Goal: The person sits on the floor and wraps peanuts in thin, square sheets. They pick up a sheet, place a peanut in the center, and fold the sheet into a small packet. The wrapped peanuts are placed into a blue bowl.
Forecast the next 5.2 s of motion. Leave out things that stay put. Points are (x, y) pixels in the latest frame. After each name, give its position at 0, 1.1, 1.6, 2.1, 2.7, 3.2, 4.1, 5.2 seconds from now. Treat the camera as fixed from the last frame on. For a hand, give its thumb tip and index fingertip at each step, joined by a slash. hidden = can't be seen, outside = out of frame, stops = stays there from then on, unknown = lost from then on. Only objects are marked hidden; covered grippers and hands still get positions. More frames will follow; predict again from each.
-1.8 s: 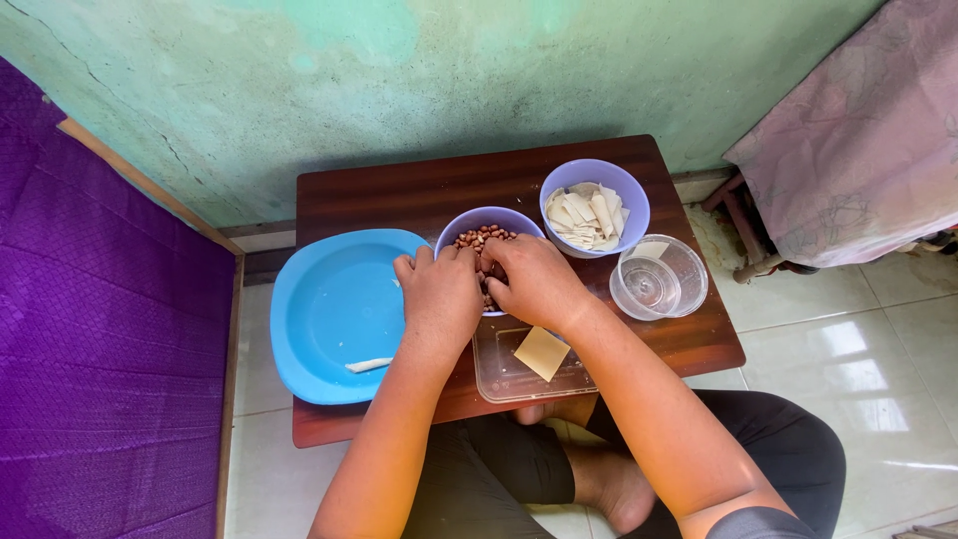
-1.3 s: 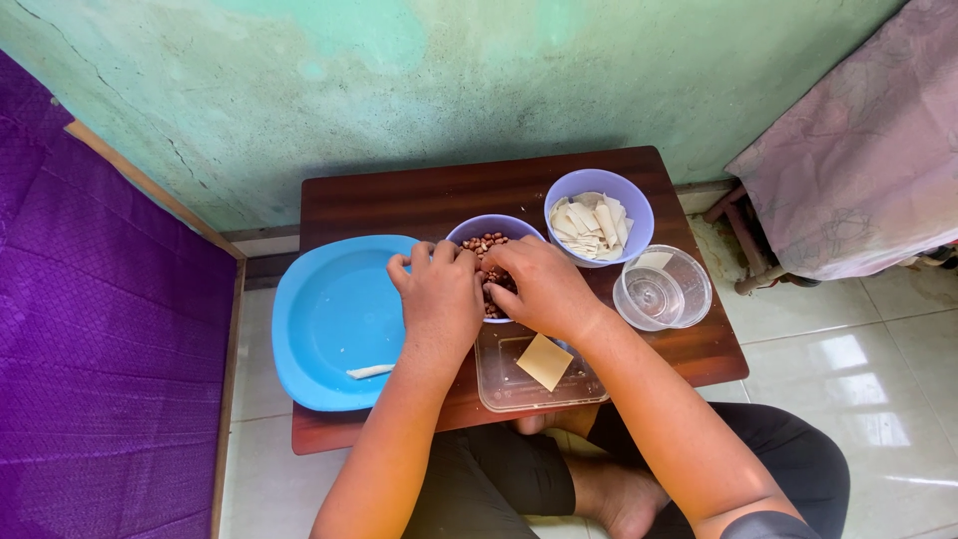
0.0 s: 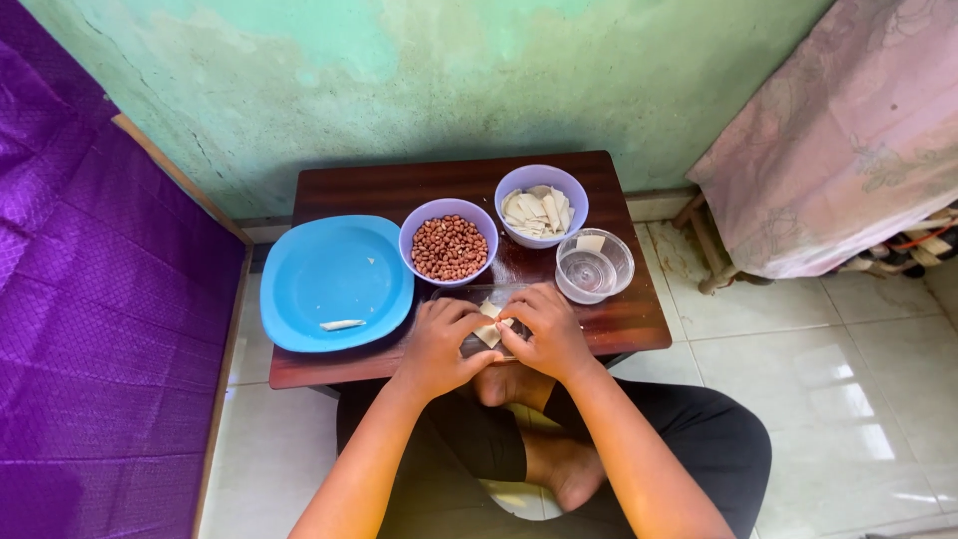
thin square pastry sheet: (489, 325) (492, 322) (491, 324) (494, 323) (489, 326) (485, 311) (486, 303) (481, 296)
left hand: (497, 357)/(492, 326) (489, 350)/(482, 329) (489, 350)/(482, 326) (487, 352)/(481, 327) (489, 361)/(482, 326) (484, 340)/(484, 308) (484, 325)/(482, 304) (483, 321)/(475, 299)
right hand: (498, 322)/(502, 317) (506, 324)/(521, 326) (503, 328)/(519, 330) (500, 324)/(514, 330) (503, 339)/(506, 330) (490, 320)/(495, 320) (496, 307)/(495, 305) (491, 296)/(492, 294)

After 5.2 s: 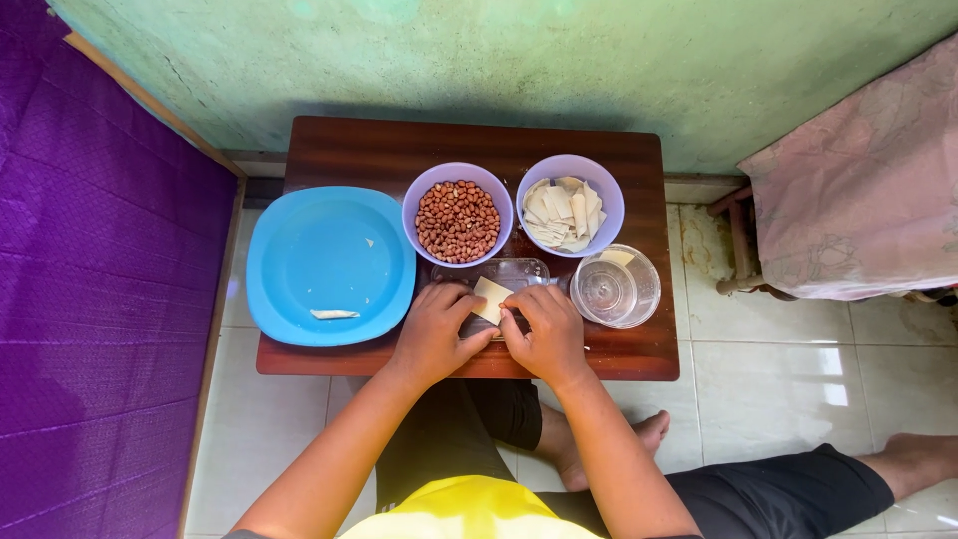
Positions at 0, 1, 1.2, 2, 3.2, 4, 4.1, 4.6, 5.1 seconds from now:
left hand: (490, 330)/(484, 304) (484, 328)/(491, 306) (485, 327)/(492, 307) (481, 326)/(490, 322) stops
right hand: (501, 309)/(503, 305) (500, 321)/(501, 316) (499, 321)/(498, 316) (499, 320)/(499, 320) (495, 315)/(502, 314) (502, 320)/(501, 317) (502, 322)/(501, 320) (497, 327)/(496, 328) (500, 327)/(493, 326)

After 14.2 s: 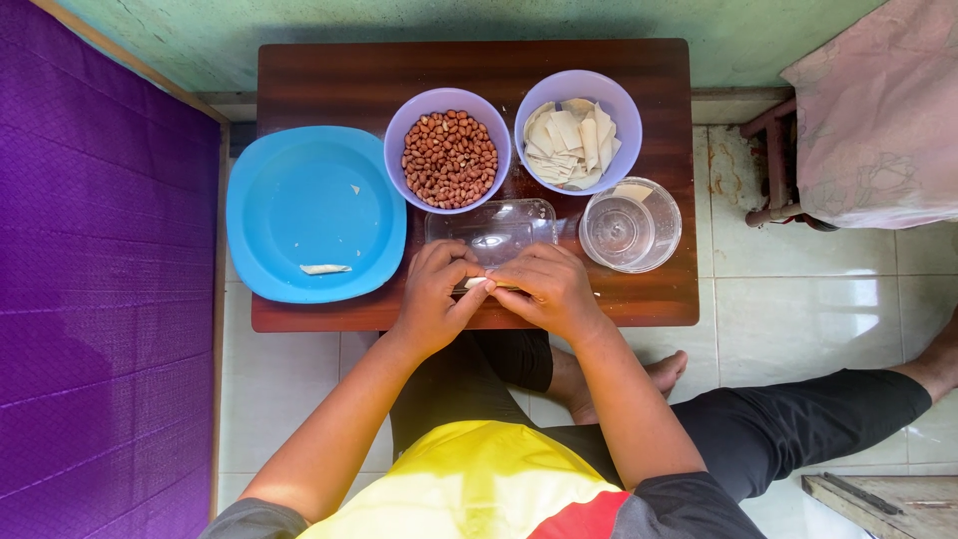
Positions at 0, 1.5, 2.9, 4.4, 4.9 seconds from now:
right hand: (494, 279)/(490, 280) (493, 278)/(490, 276) (491, 282)/(491, 273) (507, 280)/(505, 277) (508, 275)/(513, 278)

